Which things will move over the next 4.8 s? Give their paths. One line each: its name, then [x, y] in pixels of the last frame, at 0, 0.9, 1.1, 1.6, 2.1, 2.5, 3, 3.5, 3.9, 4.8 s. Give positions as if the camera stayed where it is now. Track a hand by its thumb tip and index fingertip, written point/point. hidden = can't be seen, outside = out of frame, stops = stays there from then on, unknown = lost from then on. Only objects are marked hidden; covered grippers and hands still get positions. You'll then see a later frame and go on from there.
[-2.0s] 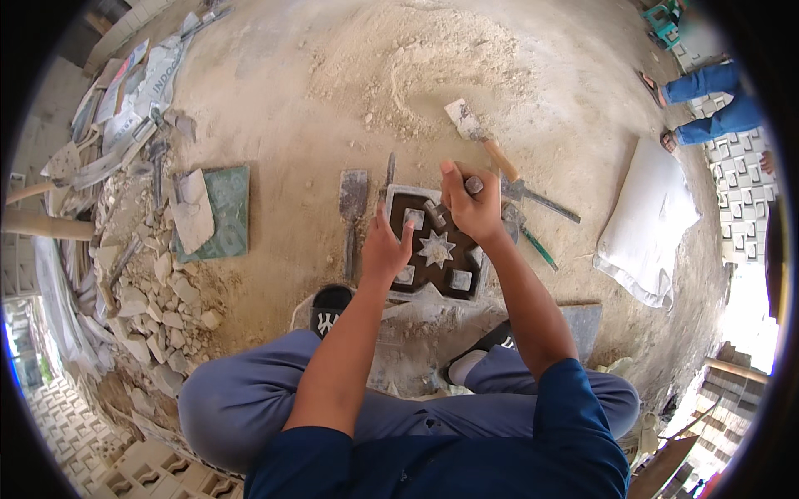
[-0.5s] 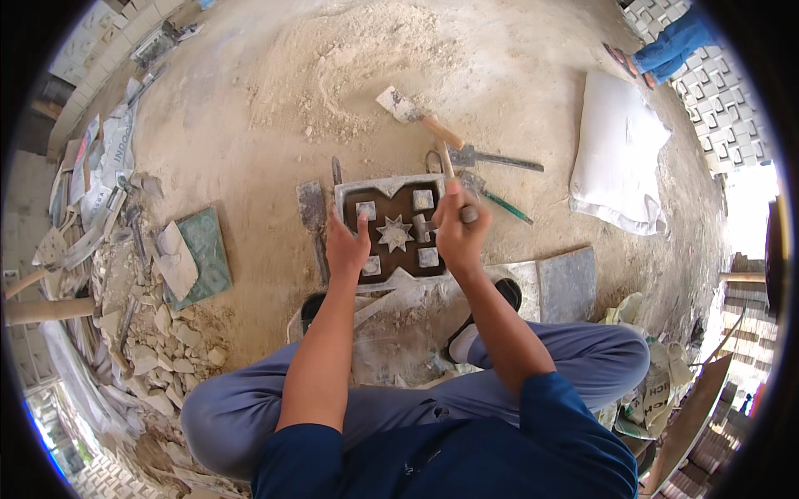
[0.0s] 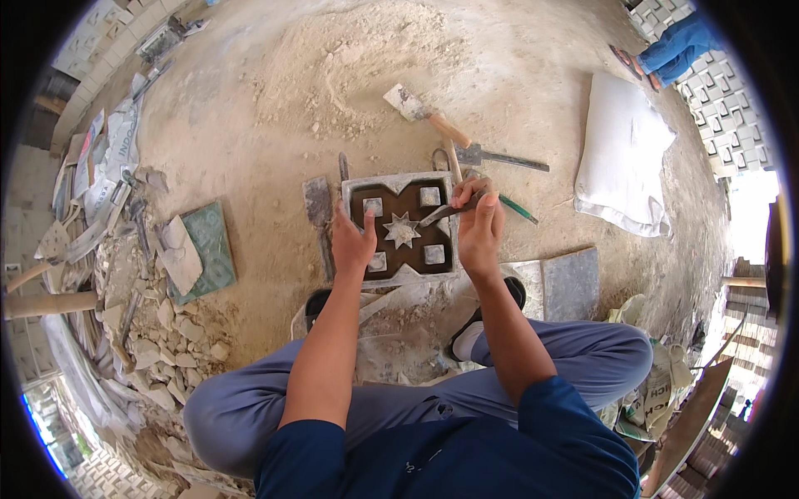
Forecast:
T-shaped metal tamping tool: [454, 208] [437, 206] [443, 200] [440, 204] [444, 209] [443, 213] [438, 210] [440, 210] [463, 222] [460, 232]
right hand: [490, 193]/[457, 198] [453, 184]/[453, 189] [447, 178]/[449, 185] [453, 185]/[453, 194] [459, 199]/[459, 208] [448, 198]/[449, 209] [446, 195]/[449, 208] [442, 188]/[448, 206] [517, 195]/[499, 224] [480, 204]/[480, 241]

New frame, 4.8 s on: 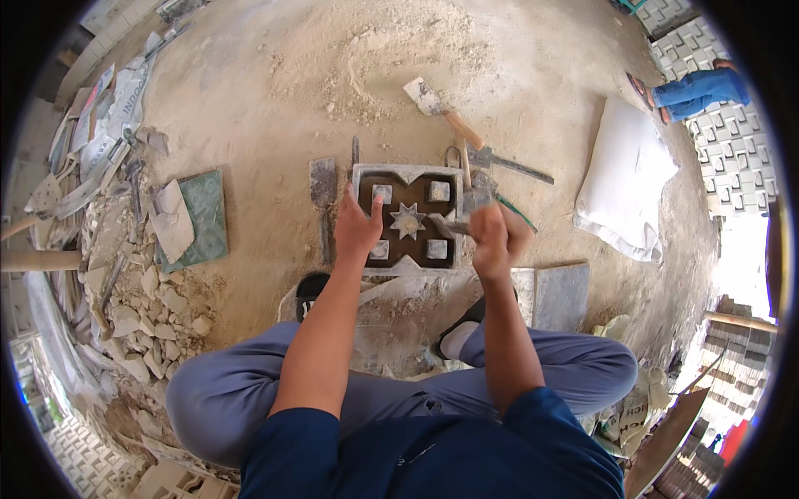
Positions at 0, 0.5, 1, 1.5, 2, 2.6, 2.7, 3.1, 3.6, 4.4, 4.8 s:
T-shaped metal tamping tool: [467, 228] [468, 231] [464, 229] [446, 239] [448, 234] [458, 236] [453, 235] [462, 235] [466, 229] [444, 213] [454, 224]
right hand: [490, 203]/[485, 239] [493, 196]/[492, 236] [472, 198]/[485, 233] [466, 236]/[462, 252] [448, 218]/[455, 241] [482, 211]/[473, 243] [471, 208]/[466, 240] [473, 203]/[472, 232] [474, 190]/[465, 221] [453, 181]/[456, 214] [466, 194]/[467, 224]

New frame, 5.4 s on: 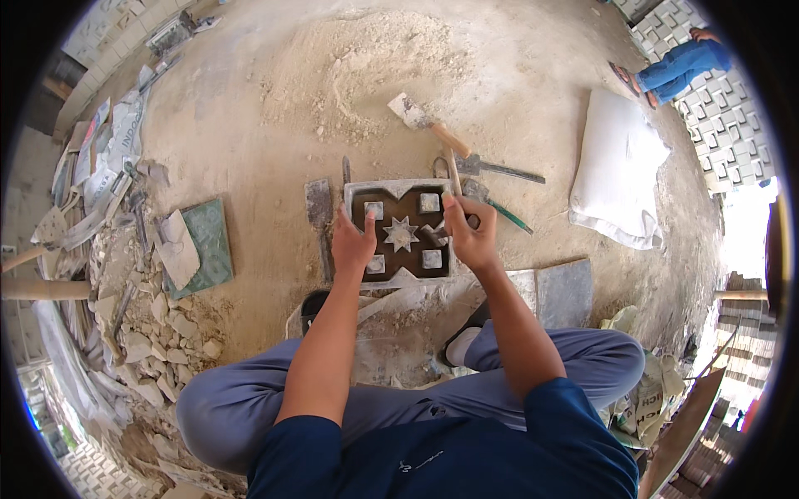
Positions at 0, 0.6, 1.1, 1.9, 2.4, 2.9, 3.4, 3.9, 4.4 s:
T-shaped metal tamping tool: [451, 228] [471, 268] [453, 283] [469, 269] [460, 254] [466, 226] [439, 240] [443, 240] [444, 249]
right hand: [452, 198]/[453, 228] [482, 275]/[482, 292] [445, 292]/[457, 304] [465, 270]/[475, 288] [457, 261]/[469, 281] [530, 244]/[497, 237] [473, 242]/[470, 244] [462, 234]/[463, 241] [449, 230]/[450, 239]

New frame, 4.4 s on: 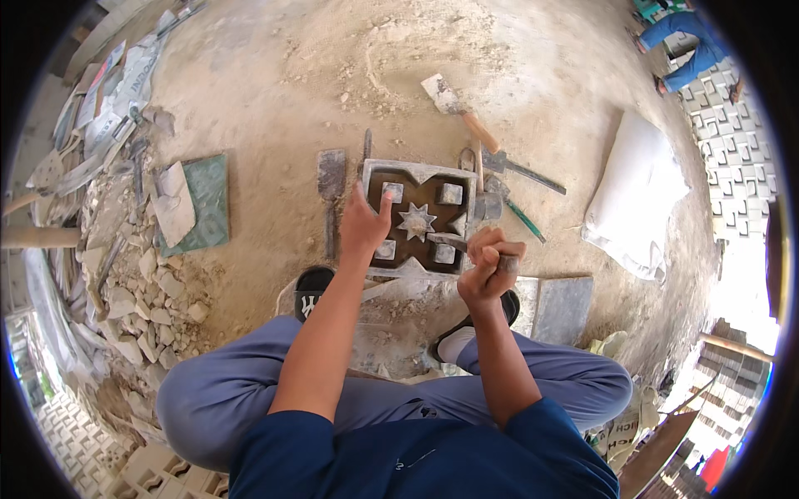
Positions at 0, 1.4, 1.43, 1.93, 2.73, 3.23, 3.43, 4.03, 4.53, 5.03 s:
T-shaped metal tamping tool: [469, 248] [453, 257] [459, 262] [450, 258] [454, 266] [467, 268] [490, 278] [464, 275] [467, 288] [476, 278]
right hand: [479, 230]/[477, 240] [474, 243]/[468, 268] [481, 245]/[472, 271] [462, 232]/[460, 262] [467, 248]/[461, 274] [516, 261]/[489, 279] [597, 322]/[531, 305] [497, 288]/[482, 304] [503, 306]/[477, 312] [505, 286]/[489, 304]

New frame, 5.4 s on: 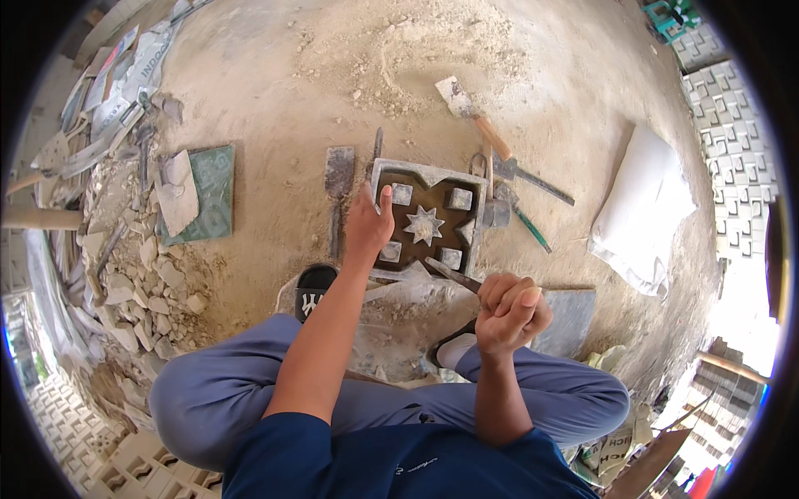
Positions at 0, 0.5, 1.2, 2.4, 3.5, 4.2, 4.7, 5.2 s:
T-shaped metal tamping tool: [477, 288] [433, 280] [444, 272] [437, 266] [428, 271] [456, 251] [423, 243] [393, 238]
left hand: [386, 190]/[364, 184] [392, 192]/[370, 188] [384, 190]/[378, 183] [385, 184]/[372, 176] [389, 199]/[375, 180] [365, 189]/[376, 183] [345, 190]/[374, 181] [349, 192]/[377, 182]
right hand: [523, 284]/[498, 310] [479, 309]/[450, 305] [489, 292]/[463, 298] [484, 275]/[470, 293] [472, 269]/[456, 292] [544, 248]/[511, 281] [504, 242]/[470, 272] [396, 221]/[397, 247]

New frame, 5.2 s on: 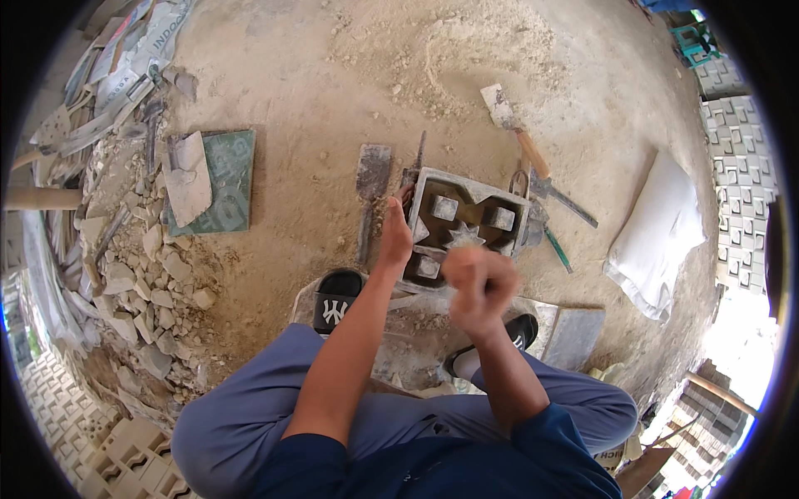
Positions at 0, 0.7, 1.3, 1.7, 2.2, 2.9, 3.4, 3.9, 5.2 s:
T-shaped metal tamping tool: [457, 266] [461, 264] [484, 266] [476, 280] [448, 252] [442, 253] [475, 253] [460, 267] [451, 257]
left hand: [389, 195]/[416, 185] [392, 192]/[414, 183] [401, 190]/[419, 181] [403, 191]/[424, 182] [416, 219]/[411, 199] [445, 194]/[436, 234] [459, 200]/[459, 242] [398, 248]/[437, 257] [420, 226]/[414, 262]
right hand: [466, 250]/[457, 273] [477, 241]/[466, 259] [569, 254]/[542, 284] [509, 296]/[492, 311] [479, 235]/[470, 250] [501, 246]/[508, 233] [502, 249]/[509, 235] [504, 247]/[511, 234] [509, 247]/[516, 235]

